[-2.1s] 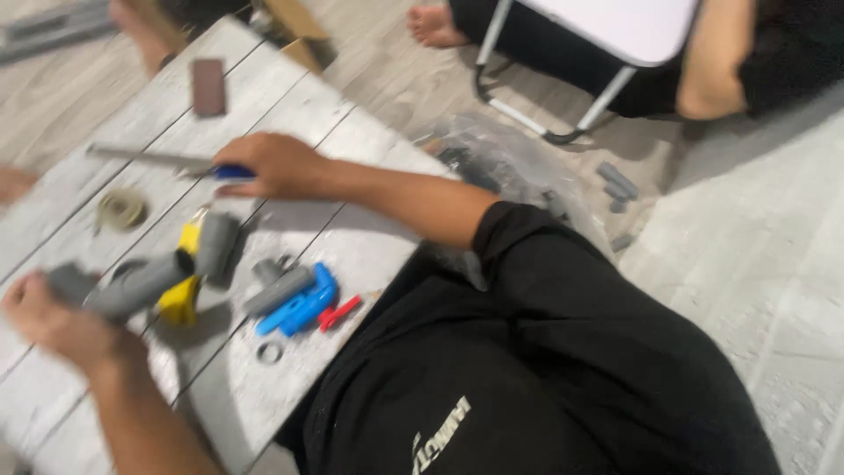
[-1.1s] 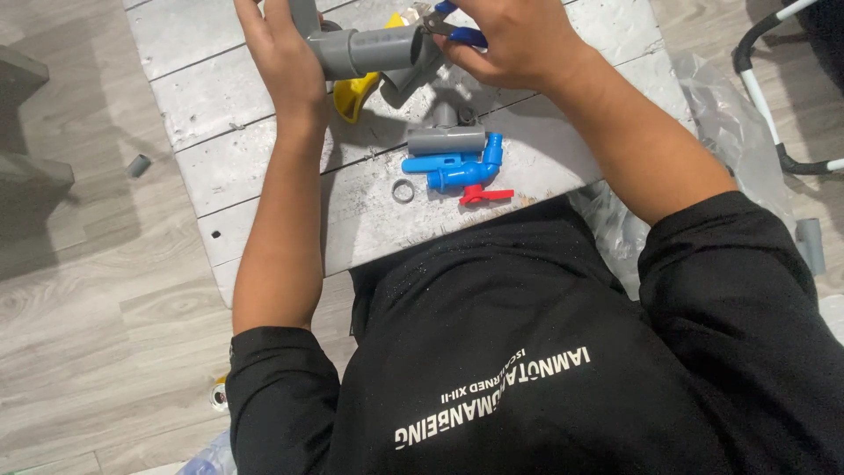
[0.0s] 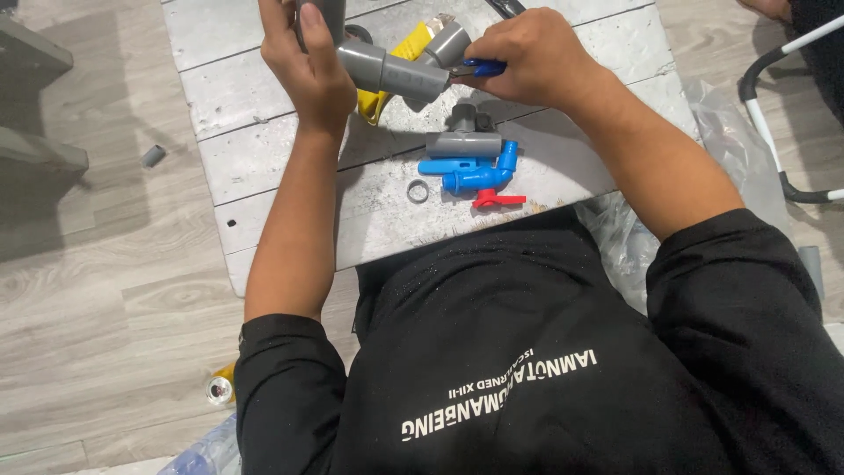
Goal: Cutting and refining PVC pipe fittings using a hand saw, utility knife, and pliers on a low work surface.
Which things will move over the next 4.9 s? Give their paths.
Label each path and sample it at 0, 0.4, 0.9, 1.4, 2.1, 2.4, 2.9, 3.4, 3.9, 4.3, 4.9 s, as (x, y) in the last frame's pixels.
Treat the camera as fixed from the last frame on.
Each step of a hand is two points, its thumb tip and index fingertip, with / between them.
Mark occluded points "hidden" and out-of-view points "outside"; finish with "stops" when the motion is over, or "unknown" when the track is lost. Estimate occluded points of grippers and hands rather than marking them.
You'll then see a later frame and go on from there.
gray PVC elbow pipe assembly: (359, 63) (367, 79) (376, 92) (350, 30) (358, 22) (363, 23) (374, 37) (388, 43) stops
blue-handled cutting pliers: (475, 67) (477, 96) (490, 68) (514, 8) (480, 37) (476, 44) (487, 52) (495, 70) stops
left hand: (311, 14)/outside (340, 23)/outside (364, 18)/(386, 0) outside (348, 4)/outside (352, 7)/outside (367, 15)/outside (382, 17)/outside (402, 31)/(353, 11) (395, 27)/(348, 3) (381, 26)/(334, 1)
right hand: (464, 73)/(472, 61) (478, 102)/(466, 91) (464, 68)/(474, 60) (483, 28)/(490, 0) (486, 55)/(461, 55) (485, 51)/(468, 67) (474, 87)/(495, 81) (485, 99)/(483, 81) (486, 88)/(482, 72) (480, 91)/(493, 84) (481, 103)/(475, 78)

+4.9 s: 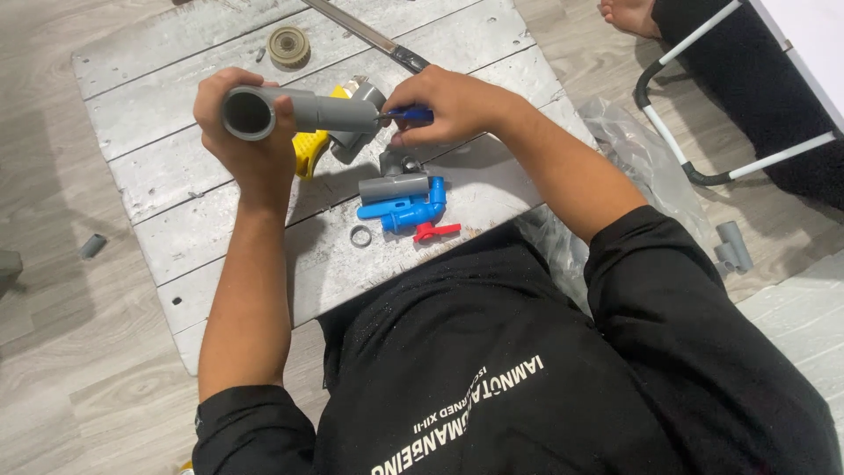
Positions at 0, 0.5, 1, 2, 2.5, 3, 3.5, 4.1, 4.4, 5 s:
left hand: (285, 93)/(237, 78) (283, 93)/(237, 76) (285, 93)/(232, 79) (298, 95)/(252, 80) (282, 91)/(233, 81) (283, 87)/(228, 74) (291, 89)/(238, 78) (275, 81)/(219, 67) stops
right hand: (398, 144)/(389, 123) (399, 146)/(391, 130) (396, 139)/(404, 133) (393, 142)/(387, 125) (392, 132)/(392, 114) (394, 130)/(389, 102) (393, 130)/(390, 107) (387, 121)/(402, 117) (387, 117)/(404, 116) (395, 112)/(407, 113)

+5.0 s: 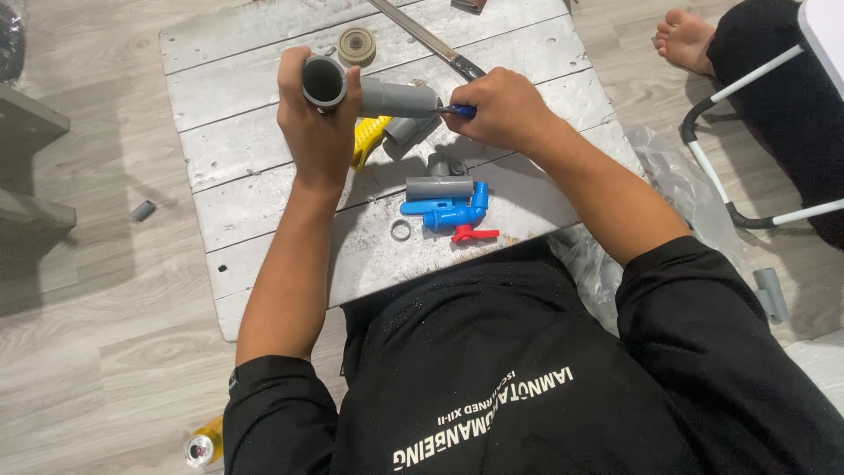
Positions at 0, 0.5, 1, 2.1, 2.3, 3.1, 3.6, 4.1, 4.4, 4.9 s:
gray PVC elbow pipe assembly: (365, 94) (365, 95) (368, 95) (373, 83) (374, 87) (377, 79) (386, 82) (388, 78) (388, 80) (367, 76)
blue-handled cutting pliers: (456, 111) (456, 111) (456, 111) (463, 108) (465, 109) (467, 100) (466, 101) (467, 98) (448, 107) (469, 89)
left hand: (356, 71)/(310, 51) (357, 71)/(310, 51) (362, 72)/(316, 54) (398, 114)/(357, 54) (395, 115)/(359, 68) (401, 104)/(361, 64) (403, 105)/(368, 66) (398, 102)/(374, 68) (399, 104)/(385, 73) (393, 99)/(341, 62)
right hand: (451, 116)/(463, 118) (451, 116)/(461, 117) (454, 118)/(461, 121) (472, 118)/(479, 114) (475, 115)/(481, 112) (476, 106)/(480, 107) (478, 111)/(480, 110) (478, 108)/(481, 108) (457, 119)/(462, 117) (467, 109)/(470, 85)

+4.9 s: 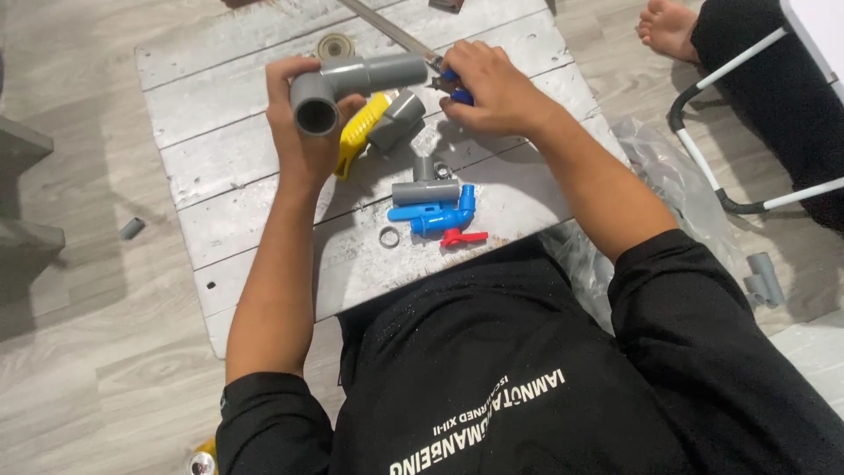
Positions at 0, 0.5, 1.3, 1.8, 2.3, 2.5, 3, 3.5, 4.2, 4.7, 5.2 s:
gray PVC elbow pipe assembly: (343, 79) (355, 85) (357, 85) (359, 89) (361, 82) (362, 82) (358, 72) (334, 83) (362, 91) (346, 77) (353, 80)
blue-handled cutting pliers: (450, 86) (449, 95) (447, 104) (449, 105) (450, 99) (449, 97) (434, 110) (446, 85) (439, 104) (445, 72) (452, 81)
left hand: (371, 102)/(315, 67) (377, 109)/(327, 69) (378, 112)/(331, 67) (375, 112)/(333, 68) (377, 109)/(338, 66) (378, 106)/(339, 65) (368, 99)/(338, 64) (352, 93)/(305, 68) (367, 107)/(338, 69) (359, 88)/(316, 63) (362, 94)/(313, 67)
right hand: (449, 106)/(451, 82) (449, 113)/(449, 88) (446, 109)/(466, 108) (463, 108)/(466, 108) (464, 107)/(467, 108) (463, 106)/(465, 108) (446, 115)/(451, 114) (426, 98)/(442, 81) (425, 126)/(431, 97) (439, 81)/(434, 70) (442, 96)/(435, 84)

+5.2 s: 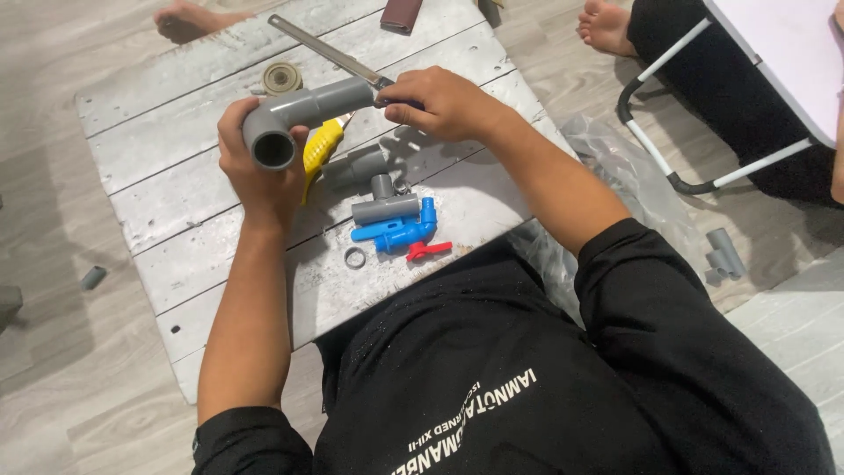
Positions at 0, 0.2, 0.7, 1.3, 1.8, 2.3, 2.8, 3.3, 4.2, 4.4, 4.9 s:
left hand: (308, 122)/(255, 101) (307, 122)/(253, 102) (317, 127)/(265, 105) (314, 126)/(268, 106) (320, 129)/(276, 106) (311, 123)/(263, 104) stops
right hand: (388, 116)/(382, 105) (388, 119)/(383, 98) (385, 133)/(393, 112) (384, 137)/(383, 99) (380, 135)/(390, 107) (385, 128)/(388, 96) (385, 133)/(385, 99) (397, 119)/(393, 95) (383, 125)/(403, 93) (386, 127)/(401, 94) (383, 124)/(391, 93)

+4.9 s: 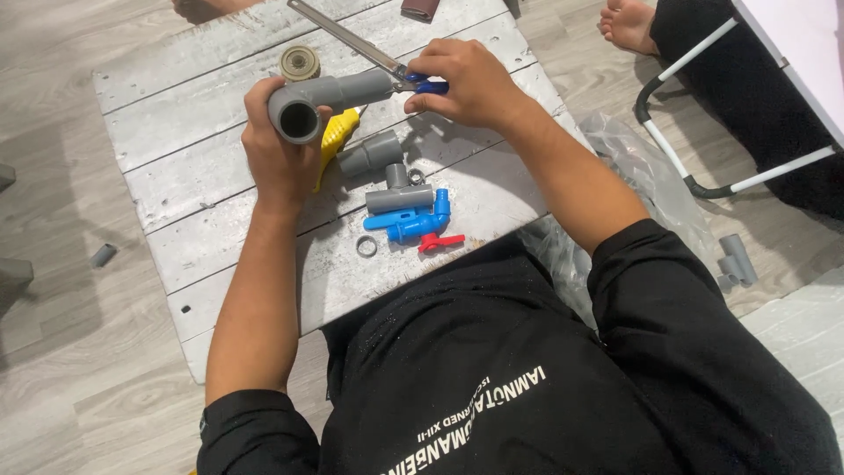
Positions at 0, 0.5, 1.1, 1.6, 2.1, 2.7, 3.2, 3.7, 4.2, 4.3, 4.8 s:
blue-handled cutting pliers: (419, 83) (421, 85) (419, 92) (420, 88) (420, 91) (419, 89) (425, 82) (425, 86) (429, 94) (427, 94) (428, 101)
left hand: (332, 104)/(283, 81) (330, 105)/(283, 80) (345, 115)/(300, 84) (336, 108)/(285, 83) (333, 107)/(282, 83) (341, 112)/(294, 86) (343, 112)/(292, 86) (345, 120)/(289, 89) (337, 119)/(281, 83) (333, 118)/(279, 79) (343, 120)/(282, 81)
right hand: (402, 109)/(412, 78) (405, 111)/(410, 78) (402, 121)/(406, 85) (408, 115)/(410, 84) (406, 118)/(408, 84) (403, 117)/(407, 82) (408, 108)/(409, 74) (411, 113)/(413, 89) (409, 123)/(423, 107) (409, 125)/(420, 107) (405, 129)/(417, 103)

